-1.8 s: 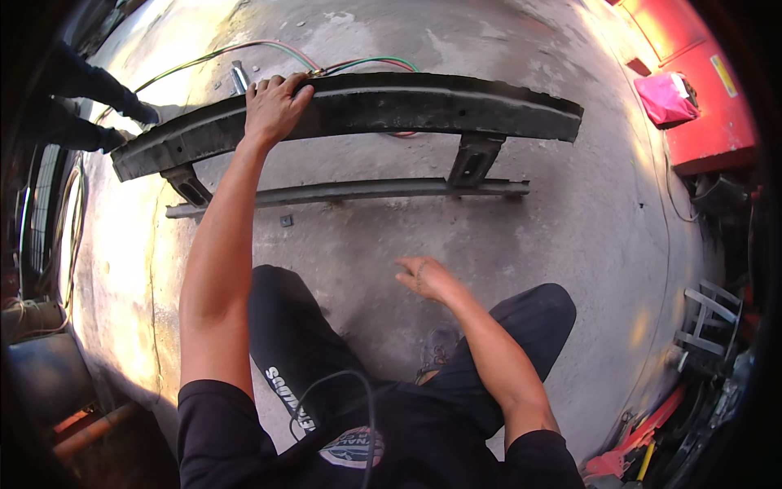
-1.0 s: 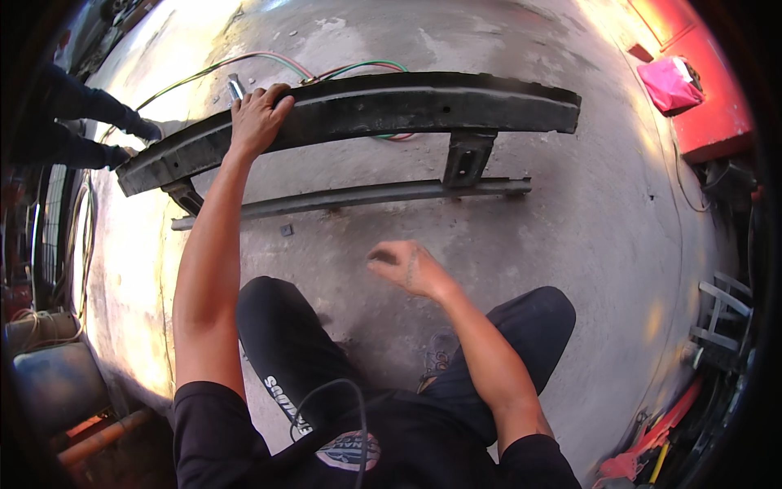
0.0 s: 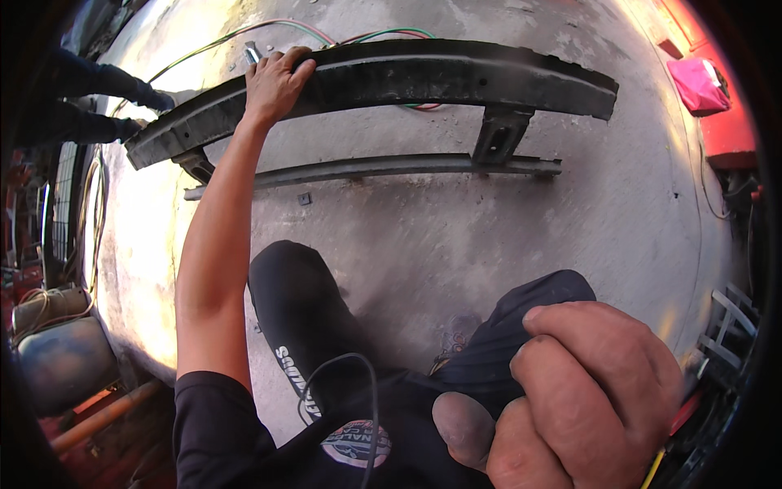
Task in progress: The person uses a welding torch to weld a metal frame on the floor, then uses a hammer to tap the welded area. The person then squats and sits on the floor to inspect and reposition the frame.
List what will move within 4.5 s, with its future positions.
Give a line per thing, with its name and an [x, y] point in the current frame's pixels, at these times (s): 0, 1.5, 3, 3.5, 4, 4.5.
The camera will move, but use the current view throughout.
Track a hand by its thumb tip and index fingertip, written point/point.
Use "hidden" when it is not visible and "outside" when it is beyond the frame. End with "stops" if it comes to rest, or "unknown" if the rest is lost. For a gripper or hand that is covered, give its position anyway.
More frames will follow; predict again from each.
dark metal bumper frame: [364, 77] [396, 244] [410, 191] [411, 130] [392, 125] [375, 136]
left hand: [313, 61]/[309, 48] [329, 212]/[294, 171] [345, 198]/[317, 138] [369, 113]/[353, 88] [382, 106]/[359, 104] [322, 172]/[321, 157]
right hand: [459, 375]/[531, 392] [384, 189]/[382, 173] [389, 218]/[390, 209] [381, 228]/[384, 229] [386, 226]/[389, 228] [389, 235]/[397, 236]

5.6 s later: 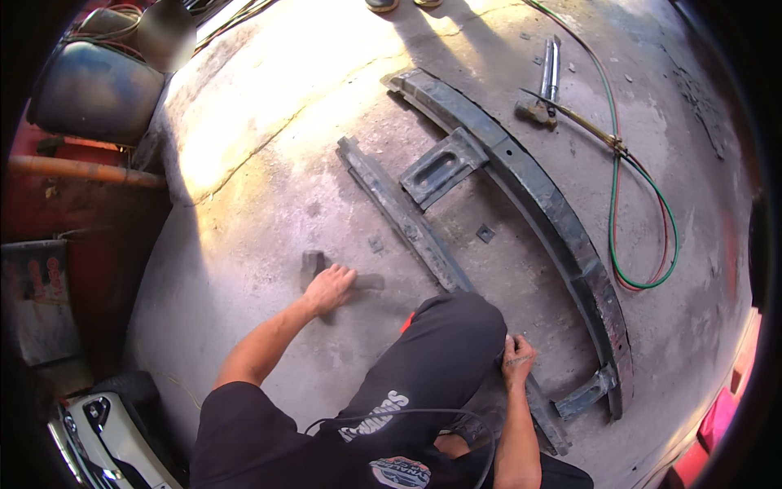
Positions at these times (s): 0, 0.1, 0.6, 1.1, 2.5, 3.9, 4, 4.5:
brass welding torch with hoses: [586, 126] [586, 126] [586, 126] [586, 126] [586, 126] [588, 135] [595, 130] [691, 120]
short sledgehammer with dark handle: [330, 275] [306, 290] [294, 289] stops
left hand: [351, 294]/[351, 281] [321, 303]/[326, 293] [393, 343]/[395, 330] [362, 318]/[360, 309] [671, 395]/[673, 392] [579, 135]/[575, 127] [582, 129]/[579, 121] [671, 115]/[673, 94]
right hand: [509, 335]/[512, 344] [508, 336]/[511, 343] [508, 335]/[510, 343] [502, 332]/[503, 341] [493, 343]/[508, 334] [468, 298]/[466, 309] [466, 295]/[464, 305] [468, 291]/[469, 298]

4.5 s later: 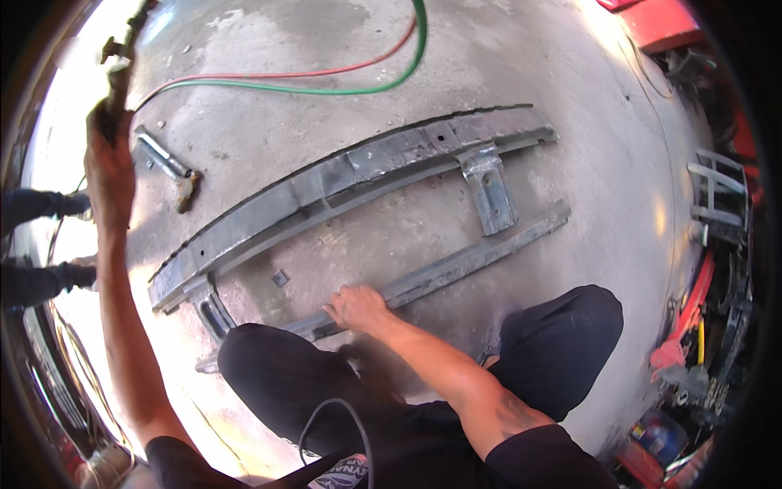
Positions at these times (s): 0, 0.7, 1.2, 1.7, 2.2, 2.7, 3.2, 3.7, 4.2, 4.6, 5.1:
brass welding torch with hoses: [117, 92] [250, 348] [436, 487] [500, 411] [458, 467] hidden hidden hidden hidden hidden [658, 472]
left hand: [123, 112]/[111, 100] [236, 353]/[225, 335] [396, 483]/[425, 479] [482, 391]/[492, 372] [429, 440]/[435, 429] unknown
right hand: [328, 309]/[340, 304] [489, 176]/[481, 161] [454, 216]/[454, 174] [487, 72]/[490, 80] [510, 62]/[511, 69] outside unknown

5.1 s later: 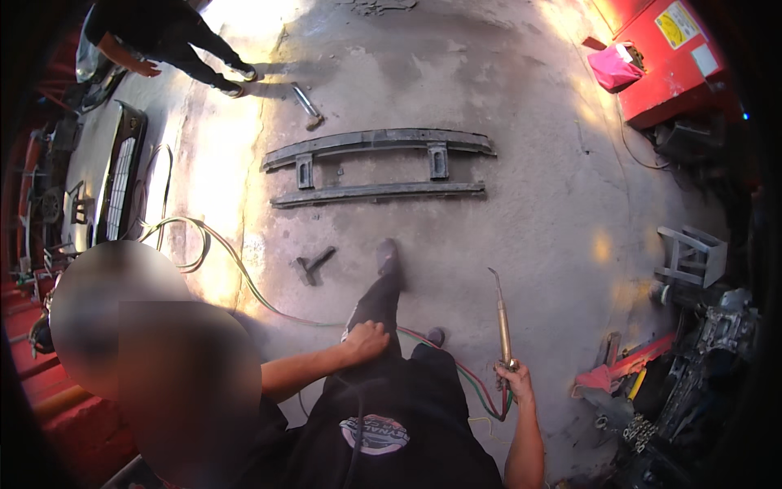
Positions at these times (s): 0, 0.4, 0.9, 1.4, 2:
brass welding torch with hoses: [503, 333] [532, 315] [546, 234] [495, 154] [484, 155]
left hand: [381, 342]/[379, 337] [383, 320]/[383, 321] [454, 312]/[457, 313] [482, 176]/[476, 180] [488, 174]/[486, 177]
right hand: [499, 368]/[500, 363] [513, 357]/[517, 349] [550, 265]/[545, 257] [501, 172]/[499, 161] [488, 175]/[493, 163]

